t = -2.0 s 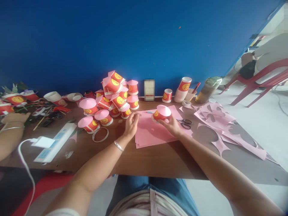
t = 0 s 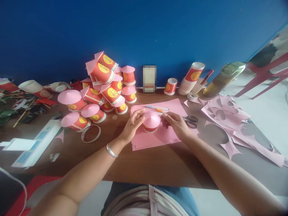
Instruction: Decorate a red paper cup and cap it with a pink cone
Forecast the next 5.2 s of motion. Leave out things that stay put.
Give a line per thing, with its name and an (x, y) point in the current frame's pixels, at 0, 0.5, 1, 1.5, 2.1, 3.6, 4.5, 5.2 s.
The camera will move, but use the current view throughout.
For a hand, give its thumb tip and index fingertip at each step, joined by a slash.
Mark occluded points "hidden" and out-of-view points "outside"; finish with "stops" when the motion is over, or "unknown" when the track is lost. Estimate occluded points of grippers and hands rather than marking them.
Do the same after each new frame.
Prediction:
right hand: (162, 113)/(161, 120) (159, 114)/(163, 123) (157, 117)/(160, 125) (157, 117)/(159, 125) (161, 114)/(160, 114) (153, 125)/(157, 107) (154, 125)/(155, 108) (152, 125)/(154, 109)

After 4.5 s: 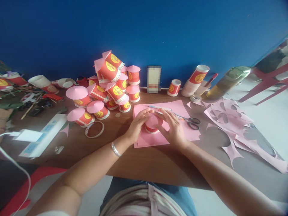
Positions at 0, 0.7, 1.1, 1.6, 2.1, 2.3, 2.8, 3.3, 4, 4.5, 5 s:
left hand: (148, 114)/(151, 109) (150, 118)/(151, 111) (151, 120)/(151, 112) (154, 125)/(153, 112) (151, 122)/(151, 111) (153, 124)/(152, 111) (153, 125)/(152, 111) (152, 122)/(152, 111) (150, 118)/(147, 108) (150, 117)/(150, 110) (146, 114)/(149, 110)
right hand: (156, 123)/(159, 107) (155, 124)/(158, 108) (156, 123)/(158, 108) (156, 124)/(158, 107) (164, 117)/(167, 103) (163, 116)/(166, 104) (161, 118)/(165, 104) (161, 119)/(165, 105) (161, 119)/(165, 105) (158, 122)/(161, 107) (160, 122)/(165, 105)

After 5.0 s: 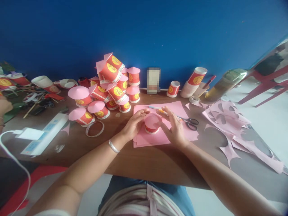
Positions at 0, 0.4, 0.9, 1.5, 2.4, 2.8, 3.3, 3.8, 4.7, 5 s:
red paper cup with pink cone: (152, 123) (153, 121) (153, 122) (152, 123) (152, 123) (153, 123) (152, 123) (153, 123) (113, 115) (112, 114)
left hand: (146, 114)/(148, 110) (150, 123)/(149, 105) (151, 124)/(151, 107) (152, 124)/(152, 107) (153, 124)/(153, 108) (149, 118)/(152, 108) (145, 113)/(150, 108) (158, 136)/(155, 114) (118, 119)/(110, 111) (116, 118)/(109, 111)
right hand: (159, 122)/(163, 106) (149, 133)/(162, 109) (149, 133)/(162, 110) (154, 124)/(160, 106) (155, 124)/(162, 106) (157, 119)/(163, 104) (163, 115)/(166, 102) (165, 114)/(167, 107) (159, 120)/(157, 113) (158, 121)/(155, 116)

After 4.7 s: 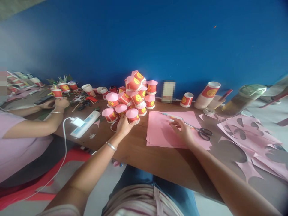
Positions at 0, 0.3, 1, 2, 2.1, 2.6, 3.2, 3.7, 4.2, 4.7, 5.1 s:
left hand: (136, 120)/(130, 112) (134, 119)/(130, 112) (132, 120)/(130, 115) (158, 118)/(159, 112) (157, 119)/(157, 113) (155, 117)/(156, 112) (158, 113)/(161, 111) (157, 112)/(161, 110) (158, 111)/(161, 108) (165, 121)/(167, 113) (163, 116)/(166, 113)
right hand: (171, 125)/(170, 119) (170, 126)/(168, 121) (171, 126)/(168, 121) (171, 126)/(167, 123) (172, 126)/(169, 121) (174, 125)/(173, 118) (173, 122)/(171, 115) (175, 119)/(172, 114) (177, 120)/(173, 114) (171, 122)/(171, 120) (171, 119)/(171, 118)

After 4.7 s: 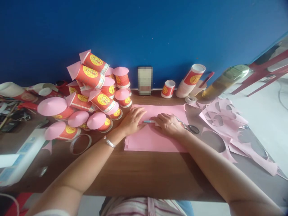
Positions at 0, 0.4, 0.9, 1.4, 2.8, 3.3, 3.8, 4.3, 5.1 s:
white ring: (81, 145) (81, 145) (81, 145) (81, 145) (79, 145) (122, 134) (139, 133) stops
left hand: (146, 122)/(147, 112) (142, 117)/(146, 111) (143, 117)/(139, 120) (141, 118)/(144, 116) (104, 148)/(104, 146) (118, 148)/(120, 148) (134, 141)/(135, 140) (139, 145)/(142, 124) (137, 145)/(140, 124)
right hand: (152, 123)/(153, 119) (152, 120)/(153, 117) (152, 128)/(153, 121) (156, 117)/(156, 115) (151, 126)/(150, 120) (156, 117)/(157, 116) (158, 115)/(159, 113) stops

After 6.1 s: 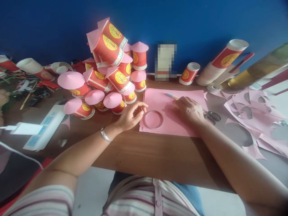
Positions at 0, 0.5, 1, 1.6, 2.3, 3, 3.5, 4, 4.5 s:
blue and white pen: (172, 97) (172, 97) (176, 97) (177, 93) (165, 112) (162, 109) (173, 104) (193, 104) (194, 97)
yellow craft knife: (177, 99) (177, 99) (177, 99) (177, 99) (177, 100) (178, 102) (189, 87) (195, 85) (196, 83)
white glue stick: hidden (181, 107) (181, 107) (181, 107) (181, 107) (181, 107) (181, 107) (181, 117) (186, 100)
left hand: (143, 112)/(147, 108) (143, 111)/(146, 107) (142, 110)/(146, 107) (146, 110)/(145, 100) (150, 115)/(150, 113) (148, 112)/(150, 109) (161, 103)/(162, 102) (183, 112)/(186, 100) (188, 101)/(187, 98)
right hand: (174, 105)/(173, 103) (182, 98)/(181, 99) (186, 99)/(185, 101) (183, 99)/(181, 99) (169, 110)/(167, 109) (184, 103)/(183, 103) (194, 93)/(193, 90) (198, 91)/(196, 87) (201, 89)/(198, 85)

